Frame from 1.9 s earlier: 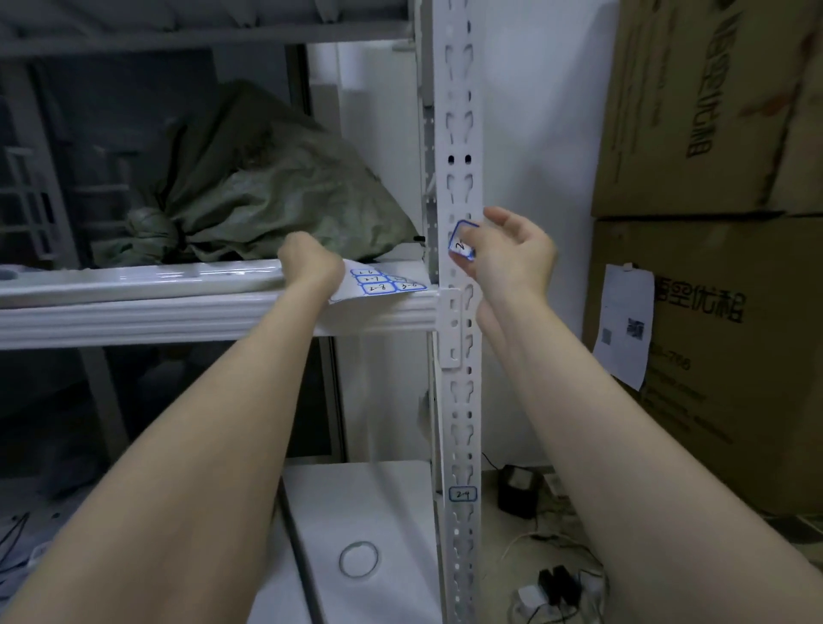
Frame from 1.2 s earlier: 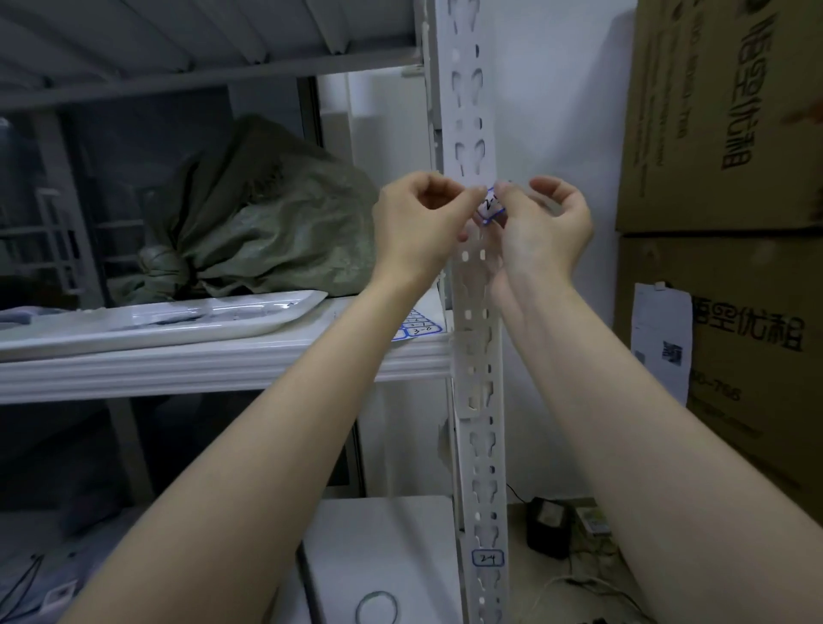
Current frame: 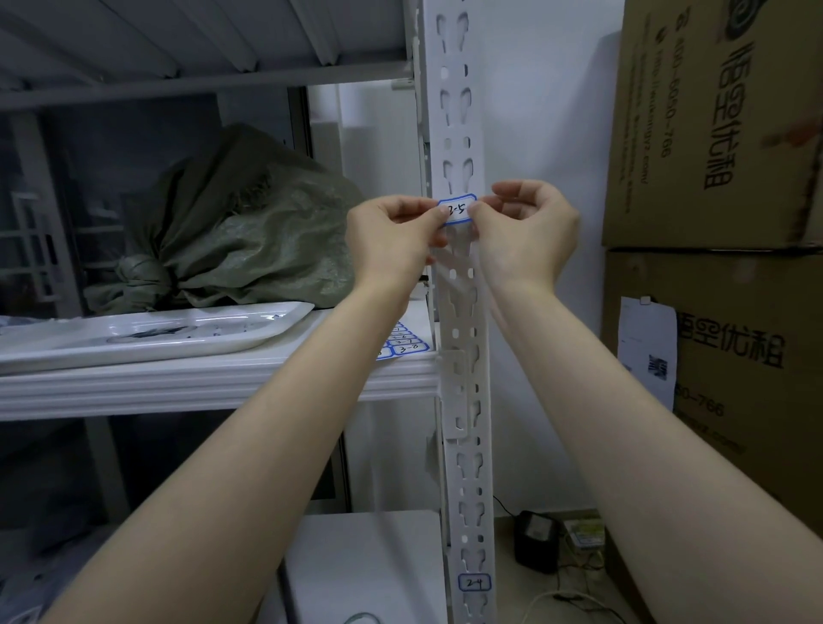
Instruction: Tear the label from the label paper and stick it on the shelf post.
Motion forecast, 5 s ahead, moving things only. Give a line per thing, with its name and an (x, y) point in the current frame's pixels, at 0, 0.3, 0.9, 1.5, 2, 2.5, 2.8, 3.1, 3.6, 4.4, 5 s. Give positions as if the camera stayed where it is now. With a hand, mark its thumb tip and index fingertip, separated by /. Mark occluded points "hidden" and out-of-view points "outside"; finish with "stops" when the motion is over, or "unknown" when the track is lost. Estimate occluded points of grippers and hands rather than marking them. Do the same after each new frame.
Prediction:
left hand: (444, 211)/(441, 212) (448, 209)/(446, 207) (450, 206)/(451, 204) (448, 204)/(446, 202) (446, 206)/(447, 203) (447, 200)/(449, 200) (450, 197)/(449, 201) (463, 197)/(433, 206) (451, 199)/(453, 213) (443, 220)/(470, 254) (444, 215)/(467, 267)
right hand: (474, 206)/(492, 191) (480, 203)/(502, 188) (485, 205)/(508, 195) (486, 205)/(503, 203) (486, 208)/(507, 208) (484, 211)/(502, 209) (480, 212)/(501, 211) (479, 210)/(499, 207) (457, 194)/(458, 197) (472, 204)/(477, 256) (471, 208)/(465, 249)

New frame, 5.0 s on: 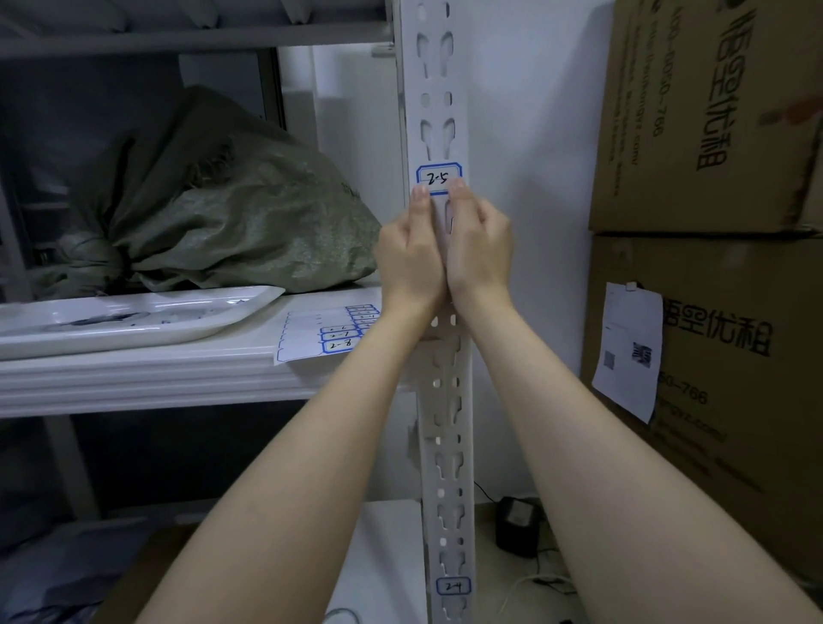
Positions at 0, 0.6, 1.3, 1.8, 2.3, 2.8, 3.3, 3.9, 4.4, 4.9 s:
left hand: (421, 186)/(447, 245) (429, 190)/(447, 237) (413, 191)/(446, 242) (417, 195)/(433, 246) (412, 166)/(444, 230) (422, 169)/(441, 238) (424, 171)/(441, 244) (413, 182)/(440, 244) stops
right hand: (451, 178)/(445, 225) (438, 188)/(440, 221) (439, 187)/(441, 231) (458, 162)/(438, 232) (458, 163)/(453, 229) (443, 171)/(439, 235) (439, 165)/(429, 231) (451, 161)/(432, 228) (437, 163)/(424, 225) (438, 181)/(424, 237)

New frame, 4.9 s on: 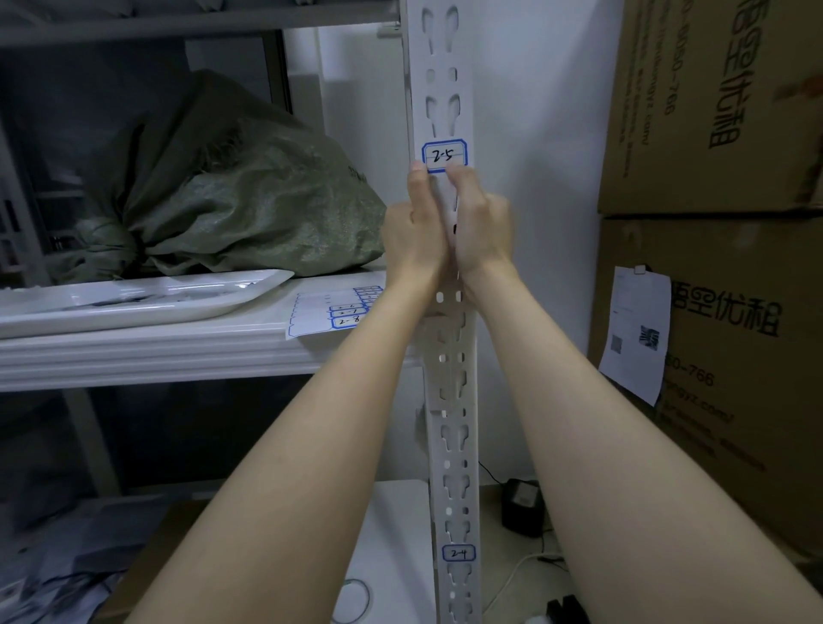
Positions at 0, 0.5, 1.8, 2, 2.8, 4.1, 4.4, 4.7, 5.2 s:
left hand: (417, 163)/(445, 223) (423, 164)/(447, 228) (427, 146)/(457, 221) (427, 149)/(456, 227) (414, 449)/(425, 488) (473, 540)/(450, 525) (474, 540)/(448, 525) (466, 550)/(445, 526) (472, 541)/(448, 529)
right hand: (444, 160)/(431, 215) (448, 161)/(439, 214) (439, 159)/(447, 227) (434, 162)/(442, 230) (484, 477)/(482, 469) (479, 541)/(456, 528) (480, 538)/(457, 528) stops

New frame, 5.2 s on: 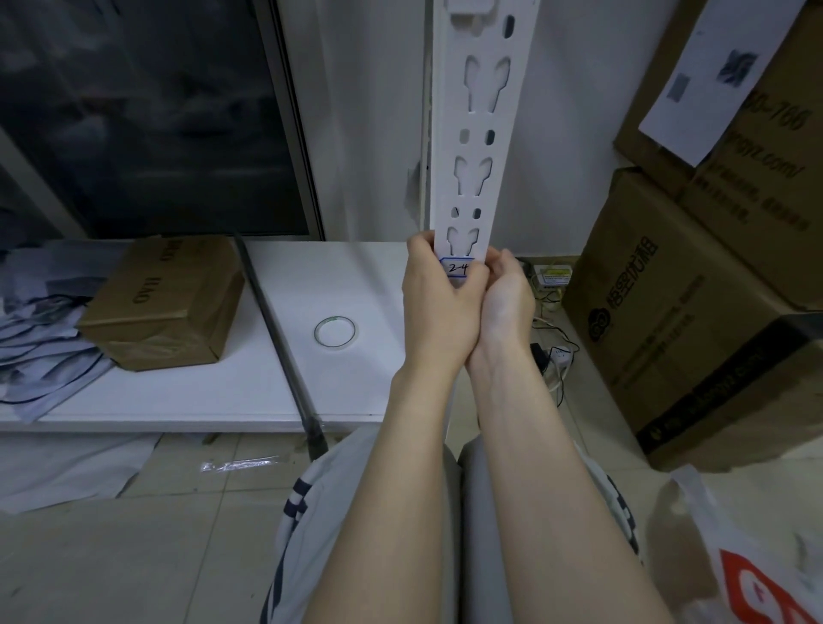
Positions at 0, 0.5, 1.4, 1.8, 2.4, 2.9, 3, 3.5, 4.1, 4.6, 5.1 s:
left hand: (476, 257)/(448, 245) (480, 260)/(448, 243) (485, 254)/(446, 241) (471, 260)/(446, 243) (479, 254)/(448, 243) (479, 249)/(448, 242) (478, 251)/(449, 242) (483, 250)/(449, 243) (480, 251)/(447, 241) (467, 259)/(447, 243) (436, 253)/(449, 243)
right hand: (489, 260)/(459, 251) (481, 261)/(458, 251) (484, 259)/(461, 251) (491, 259)/(464, 252) (484, 260)/(463, 251) (480, 261)/(459, 250) (483, 260)/(462, 250) (478, 262)/(460, 250) (475, 261)/(456, 249) (472, 262)/(450, 255) (491, 293)/(487, 278)

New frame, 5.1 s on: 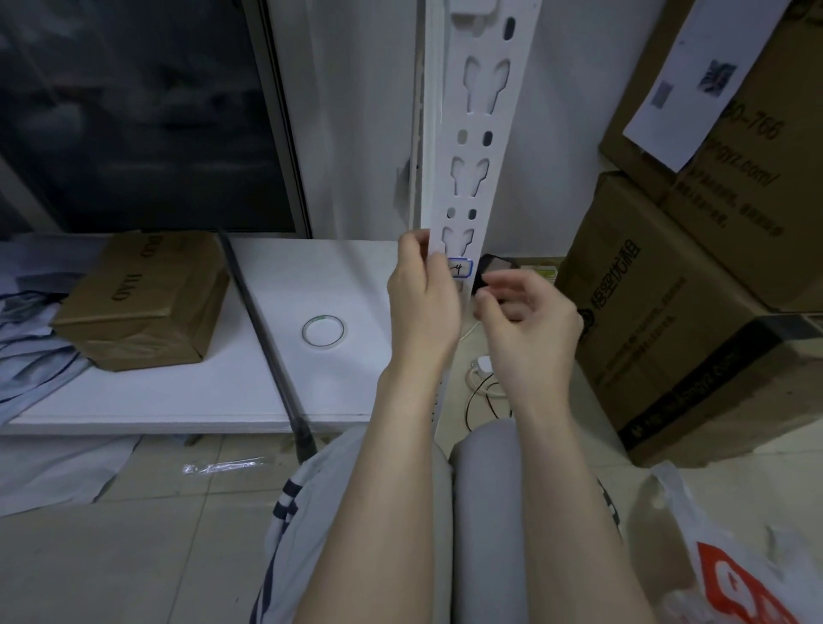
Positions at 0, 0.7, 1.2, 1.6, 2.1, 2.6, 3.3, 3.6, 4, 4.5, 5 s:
left hand: (430, 253)/(442, 243) (414, 241)/(437, 259) (413, 238)/(438, 255) (418, 234)/(441, 256) (422, 233)/(442, 254) stops
right hand: (484, 293)/(480, 278) (454, 289)/(446, 275) (468, 261)/(470, 257) (473, 259)/(470, 260) (475, 257)/(473, 257) (475, 258)/(476, 264) (476, 262)/(474, 259) (470, 274)/(466, 268) (475, 259)/(473, 258) (473, 259)/(476, 263) (472, 269)/(482, 261)

